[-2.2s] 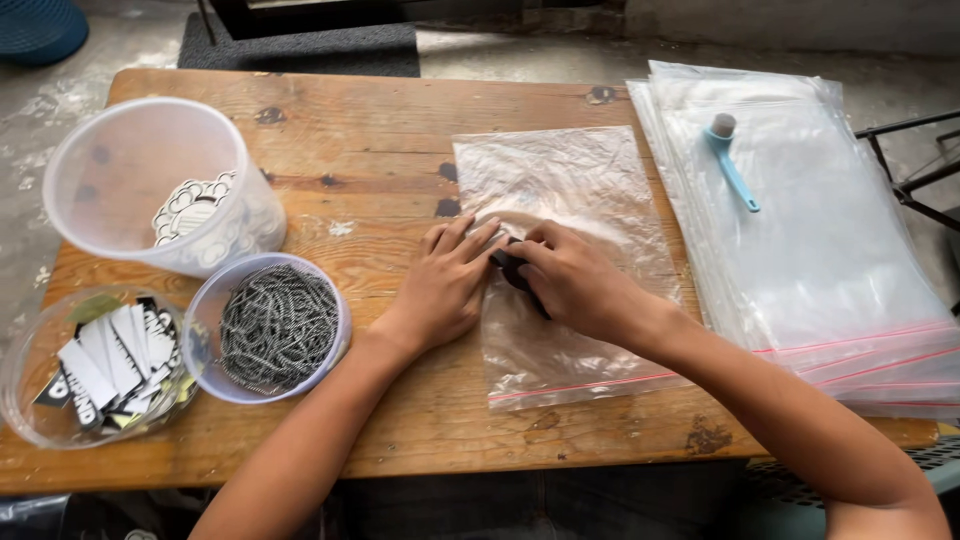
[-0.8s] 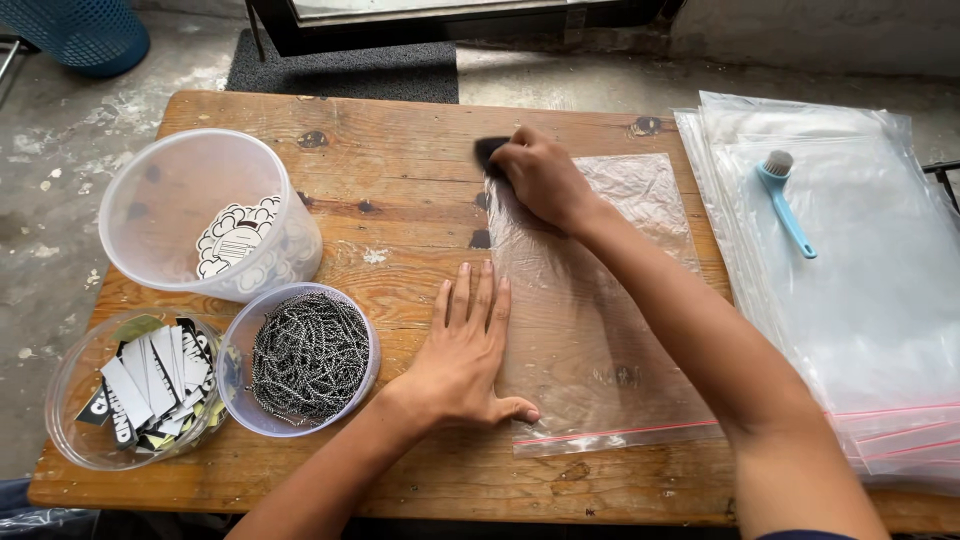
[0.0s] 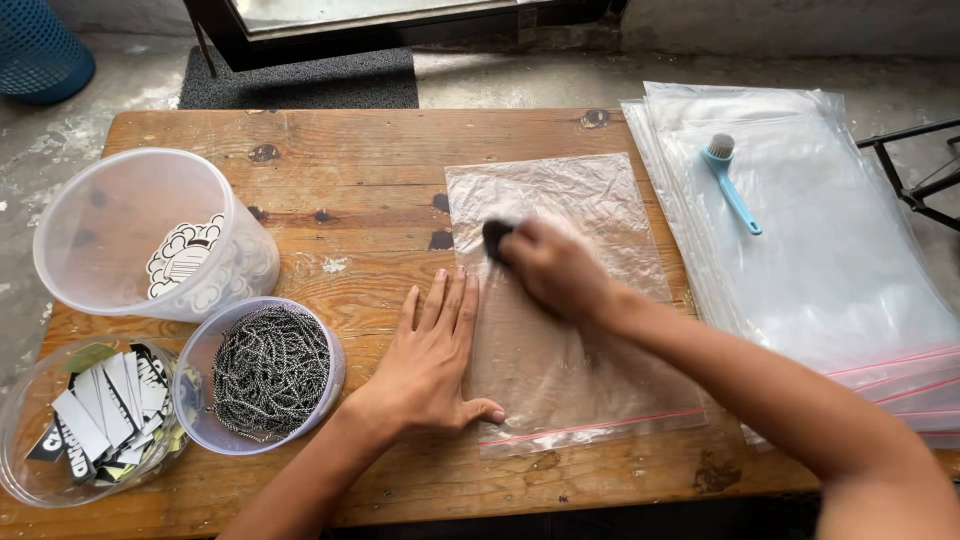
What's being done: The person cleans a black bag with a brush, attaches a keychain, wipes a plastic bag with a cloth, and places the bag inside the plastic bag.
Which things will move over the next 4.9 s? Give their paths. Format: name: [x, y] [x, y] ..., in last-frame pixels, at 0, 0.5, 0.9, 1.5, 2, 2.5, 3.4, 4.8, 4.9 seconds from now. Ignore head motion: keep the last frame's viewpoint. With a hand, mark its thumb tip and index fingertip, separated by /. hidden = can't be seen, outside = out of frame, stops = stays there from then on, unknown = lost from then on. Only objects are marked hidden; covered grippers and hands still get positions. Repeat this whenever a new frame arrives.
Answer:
black wiping cloth: [497, 239] [553, 217] [555, 229] [524, 355] [623, 265] [683, 325] [447, 440] [561, 352] [588, 352]
clear zip plastic bag: [564, 318] [561, 301] [554, 297] [551, 290] [549, 288] [555, 289] [564, 302] [567, 298] [576, 313]
left hand: [504, 431]/[473, 285] [499, 424]/[503, 307] [519, 434]/[502, 324] [528, 429]/[509, 327] [539, 429]/[519, 330] [543, 436]/[522, 334] [504, 346]/[521, 321] [508, 345]/[507, 337] [518, 346]/[509, 341]
right hand: [506, 255]/[506, 251] [571, 213]/[565, 211] [563, 247]/[563, 244] [542, 379]/[530, 367] [628, 285]/[626, 282] [695, 355]/[689, 346] [479, 465]/[474, 473] [541, 363]/[538, 343] [568, 365]/[556, 352]

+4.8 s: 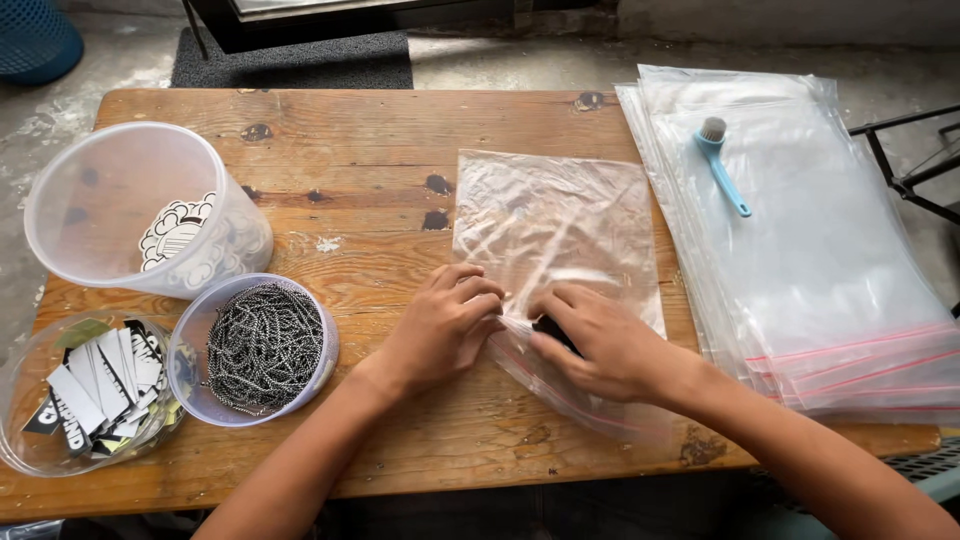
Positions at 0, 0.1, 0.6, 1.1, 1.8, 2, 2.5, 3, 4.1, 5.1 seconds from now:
black wiping cloth: [552, 330] [579, 329] [678, 344] [674, 298] [477, 423] [501, 445] [475, 276] [458, 160] [493, 338] [595, 243]
clear zip plastic bag: [558, 278] [566, 290] [519, 251] [540, 285] [551, 265] [554, 269] [551, 262] [555, 280] [547, 274] [544, 280]
left hand: [500, 324]/[499, 316] [510, 323]/[500, 318] [371, 213]/[443, 218] [467, 302]/[487, 274] [460, 306]/[489, 257] [454, 304]/[489, 253] [502, 401]/[449, 260] [496, 401]/[457, 260] [495, 411]/[483, 275] [500, 413]/[484, 278]
right hand: [532, 340]/[530, 321] [558, 340]/[546, 330] [645, 310]/[646, 332] [661, 312]/[664, 277] [509, 444]/[485, 424] [537, 432]/[501, 428] [460, 289]/[456, 277] [467, 165]/[478, 155] [505, 360]/[496, 342] [607, 276]/[614, 266]

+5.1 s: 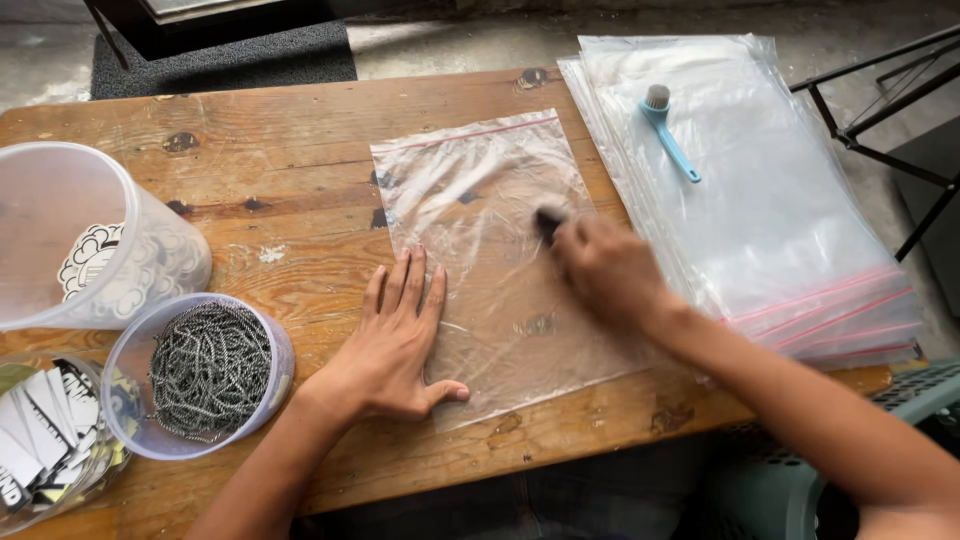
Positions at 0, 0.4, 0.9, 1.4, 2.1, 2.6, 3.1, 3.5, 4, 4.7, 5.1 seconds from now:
black wiping cloth: [549, 224] [482, 332] [560, 325] [475, 361] [442, 301] [391, 146] [684, 193] [769, 237] stops
clear zip plastic bag: [502, 267] [492, 255] [484, 258] [496, 258] [515, 250] [525, 269] [507, 262] [500, 256] [493, 176] [489, 231] [487, 234]
left hand: [471, 406]/[440, 272] [469, 405]/[473, 288] [468, 403]/[475, 288] [450, 348]/[472, 290] [460, 416]/[418, 261] [456, 414]/[453, 272] [482, 364]/[484, 333] [464, 299]/[470, 297] [338, 193]/[299, 184] [510, 365]/[496, 350] [506, 353]/[494, 340]
right hand: [566, 256]/[572, 244] [502, 356]/[508, 352] [579, 355]/[586, 348] [482, 398]/[489, 400] [434, 283]/[443, 276] [390, 126]/[406, 127] [705, 169]/[712, 173] [745, 315]/[665, 253] [597, 262]/[597, 265] [604, 293]/[619, 266] [562, 342]/[566, 329]

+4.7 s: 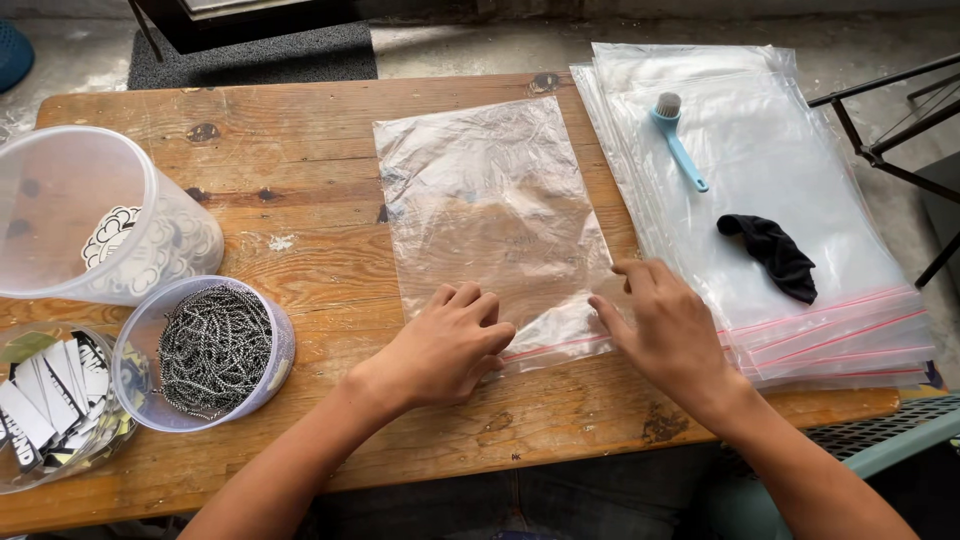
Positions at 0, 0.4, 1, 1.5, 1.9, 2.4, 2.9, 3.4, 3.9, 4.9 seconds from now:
clear zip plastic bag: [495, 233] [492, 235] [493, 236] [493, 235] [493, 230] [496, 232] [442, 230] stops
left hand: [502, 364]/[488, 348] [498, 351]/[488, 338] [499, 353]/[487, 344] [513, 369]/[492, 351] [490, 352]/[494, 329] [441, 367]/[429, 343] [758, 468]/[743, 430] outside/[796, 530] [749, 523]/[744, 497] outside/[748, 524]
right hand: [599, 297]/[616, 271] [555, 344]/[559, 330] [544, 365]/[552, 348] [542, 338]/[555, 340] [580, 320]/[580, 319] [617, 331]/[624, 311] [860, 456]/[867, 426] outside outside outside

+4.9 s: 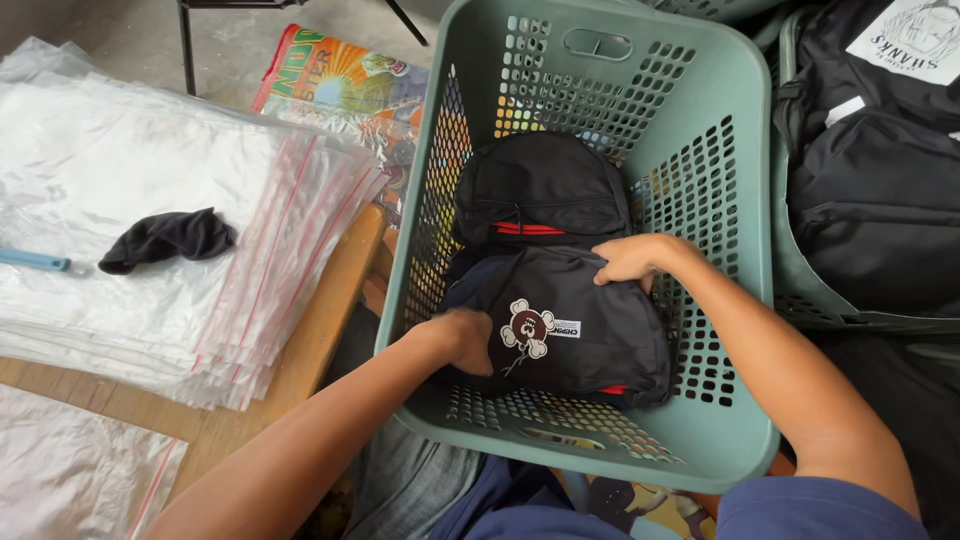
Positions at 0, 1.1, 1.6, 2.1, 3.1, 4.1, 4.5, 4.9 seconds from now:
black pouch with skull keychain: [562, 322] outside outside outside outside outside outside outside
left hand: [488, 371]/[479, 343] outside outside outside outside outside outside outside
right hand: [590, 282]/[596, 254] [133, 422]/[106, 402] outside/[54, 452] [132, 460]/[52, 417] outside outside outside outside

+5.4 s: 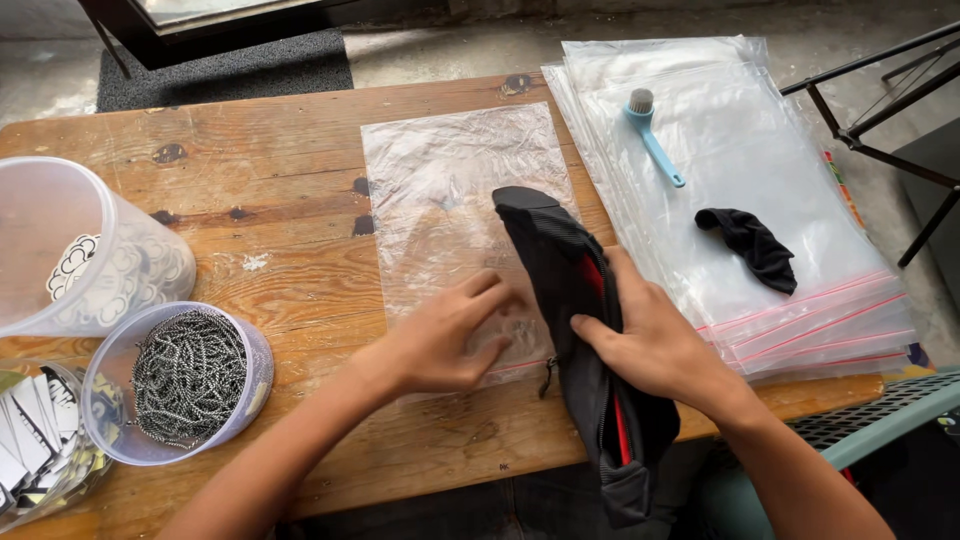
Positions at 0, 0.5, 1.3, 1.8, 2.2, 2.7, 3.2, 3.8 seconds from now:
clear zip plastic bag: [462, 237] [462, 244] [416, 201] [423, 208] [430, 210] [446, 206] [444, 214] [459, 218]
black pouch with skull keychain: [593, 345] [600, 344] [600, 363] [595, 380] [579, 375] [534, 358] [514, 351] [512, 345]
left hand: [509, 344]/[521, 310] [485, 376]/[474, 370] [466, 254]/[455, 269] [505, 283]/[493, 286] [555, 303]/[545, 299] [509, 314]/[499, 310] [500, 399]/[455, 316] [466, 360]/[422, 285]
right hand: [576, 319]/[584, 271] [594, 318]/[602, 273] [599, 357]/[581, 294] [587, 346]/[570, 290] [544, 309]/[577, 288] [544, 309]/[552, 261] [577, 313]/[592, 305] [584, 315]/[605, 263]

